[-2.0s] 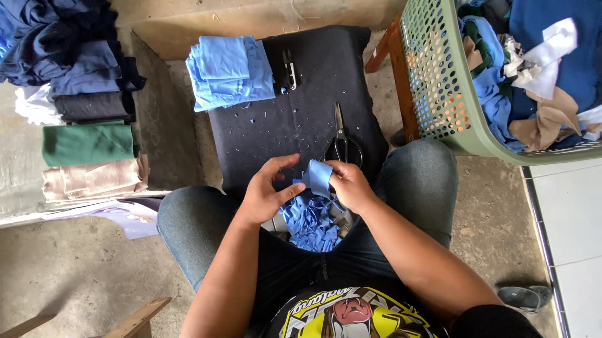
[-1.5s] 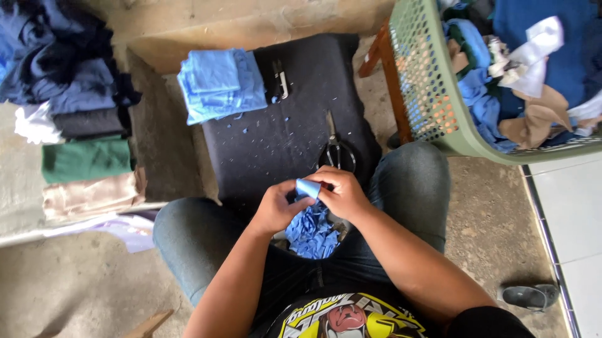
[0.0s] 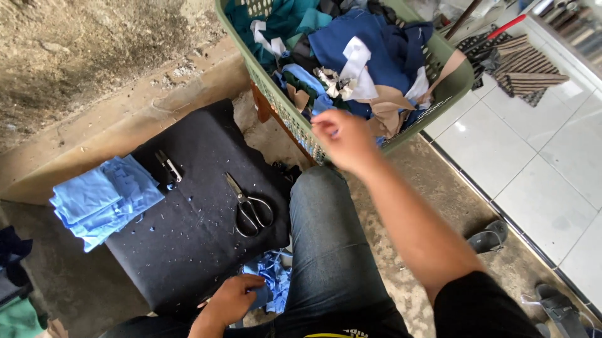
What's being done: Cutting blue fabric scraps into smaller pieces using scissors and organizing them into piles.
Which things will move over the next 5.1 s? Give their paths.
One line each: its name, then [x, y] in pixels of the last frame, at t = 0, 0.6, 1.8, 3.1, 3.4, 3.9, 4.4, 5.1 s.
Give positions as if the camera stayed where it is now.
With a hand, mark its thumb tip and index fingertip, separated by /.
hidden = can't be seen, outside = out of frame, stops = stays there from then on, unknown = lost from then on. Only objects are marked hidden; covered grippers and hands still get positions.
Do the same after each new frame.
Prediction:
small light blue fabric scrap: [306, 81] [308, 84] [205, 288] hidden hidden hidden hidden hidden
small light blue fabric scrap: hidden hidden hidden [327, 107] [328, 95] [257, 199] [216, 257] [176, 261]
left hand: [253, 292]/[266, 283] [257, 285]/[264, 265] [228, 284]/[232, 271] [257, 287]/[254, 267] [253, 288]/[252, 267] [235, 261]/[245, 251] [226, 267]/[222, 265] [160, 272]/[172, 273]
right hand: [316, 130]/[311, 124] [327, 104]/[326, 112] [220, 281]/[222, 274] [321, 117]/[326, 99] [328, 93]/[326, 85] [254, 186]/[250, 183] [207, 257]/[208, 258] [239, 218]/[240, 222]

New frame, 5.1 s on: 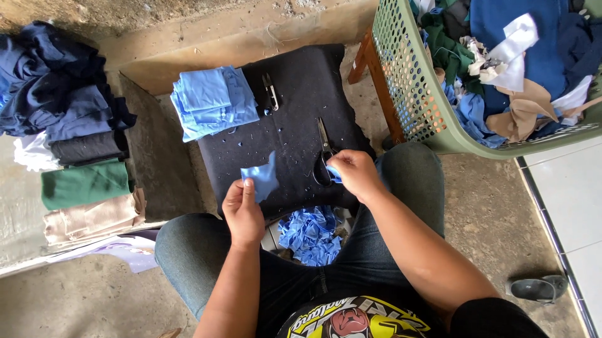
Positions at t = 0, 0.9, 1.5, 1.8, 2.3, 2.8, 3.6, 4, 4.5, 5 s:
long light blue fabric strip: [473, 116] [473, 116] [473, 116] [475, 130] [507, 103] [491, 73] [415, 160] [395, 171] [362, 153] [331, 159]
small light blue fabric scrap: [261, 178] [305, 209] hidden hidden hidden hidden hidden hidden hidden hidden
left hand: [246, 182]/[255, 187] [306, 207]/[299, 207] [311, 221]/[306, 210] [309, 223]/[304, 212] [310, 223]/[304, 210] [314, 216]/[315, 204] [310, 206]/[322, 228] [319, 227]/[319, 236] [264, 195]/[272, 200] [221, 175]/[224, 190]
right hand: [328, 162]/[326, 166] [301, 194]/[302, 182] [468, 79]/[458, 77] [451, 126]/[475, 92] [515, 88]/[515, 74] [481, 71]/[469, 61] [311, 242]/[292, 244] [297, 269]/[282, 278] [446, 117]/[424, 117] [365, 146]/[356, 159]

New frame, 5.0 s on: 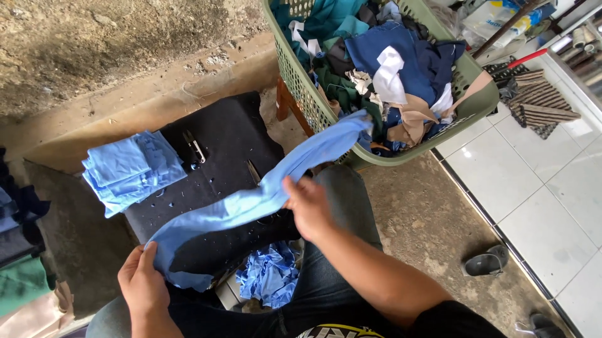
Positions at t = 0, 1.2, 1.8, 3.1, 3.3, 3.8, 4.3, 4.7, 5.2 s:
long light blue fabric strip: [259, 199] [222, 260] [216, 244] [227, 192] [224, 192] [218, 199] [190, 177] [206, 192] [221, 189]
left hand: [150, 244]/[157, 259] [229, 274]/[222, 264] [188, 246]/[191, 250] [210, 279]/[202, 282] [208, 266]/[214, 265] [174, 262]/[173, 256] [207, 250]/[204, 248] [200, 245]/[209, 243] [223, 249]/[224, 252]
right hand: [286, 180]/[283, 193] [246, 231]/[235, 226] [262, 270]/[257, 258] [241, 240]/[257, 244] [228, 250]/[243, 252] [234, 203]/[228, 211] [188, 177]/[206, 133] [221, 181]/[233, 181] [217, 220]/[224, 221]

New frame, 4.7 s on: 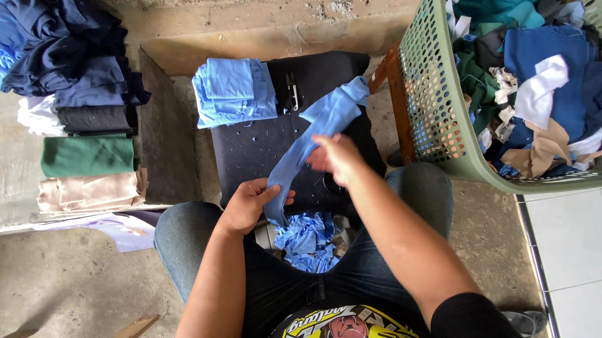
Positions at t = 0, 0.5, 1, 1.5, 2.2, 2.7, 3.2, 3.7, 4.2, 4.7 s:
long light blue fabric strip: [309, 141] [316, 143] [316, 146] [312, 152] [311, 152] [317, 149] [314, 148] [316, 148] [324, 157] [321, 156]
left hand: [282, 188]/[289, 189] [296, 200]/[295, 202] [284, 201]/[288, 200] [276, 205]/[283, 202] [288, 211]/[281, 165] [303, 247]/[310, 192] [274, 175]/[305, 187] [289, 195]/[288, 185] [287, 205]/[289, 208] [285, 181]/[283, 181]
right hand: [314, 135]/[321, 139] [296, 170]/[301, 174] [303, 186]/[310, 159] [307, 183]/[308, 178] [289, 196]/[282, 172] [306, 161]/[302, 169] [282, 224]/[281, 215] [283, 228]/[297, 226] [324, 160]/[329, 167] [298, 186]/[303, 184]

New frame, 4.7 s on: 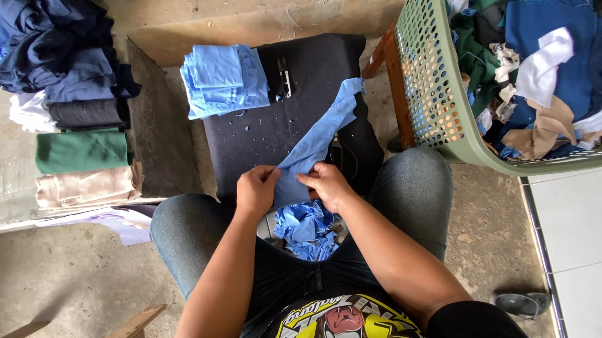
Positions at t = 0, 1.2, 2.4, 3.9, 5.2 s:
black-handled scissors: [339, 150] [339, 150] [337, 151] [330, 209] [326, 211]
long light blue fabric strip: [315, 143] [314, 139] [309, 142] [310, 153] [313, 155]
left hand: [279, 170]/[278, 170] [280, 166]/[276, 158] [292, 188]/[288, 166] [288, 205]/[291, 178] [291, 207]/[294, 184]
right hand: [292, 174]/[297, 172] [307, 158]/[311, 154] [333, 170]/[350, 158] [338, 230]/[318, 212] [331, 230]/[319, 218]

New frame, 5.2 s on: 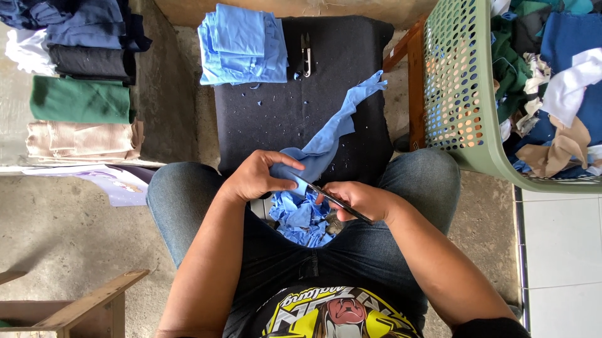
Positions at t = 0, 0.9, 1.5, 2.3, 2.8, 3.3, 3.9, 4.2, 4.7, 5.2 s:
left hand: [297, 190]/[303, 168] [298, 193]/[304, 177] [299, 193]/[305, 176] [298, 195]/[305, 176] [298, 195]/[305, 176] [296, 197]/[305, 174] [290, 189]/[308, 162] [292, 193]/[311, 167] [293, 197]/[311, 171] [295, 201]/[311, 177]
right hand: [338, 219]/[323, 205] [329, 231]/[313, 210] [328, 222]/[322, 211] [326, 219]/[332, 215] [326, 220]/[335, 216] [326, 220]/[336, 217] [338, 225]/[334, 219] [335, 226]/[330, 217] [330, 227]/[327, 215] [328, 229]/[325, 213]

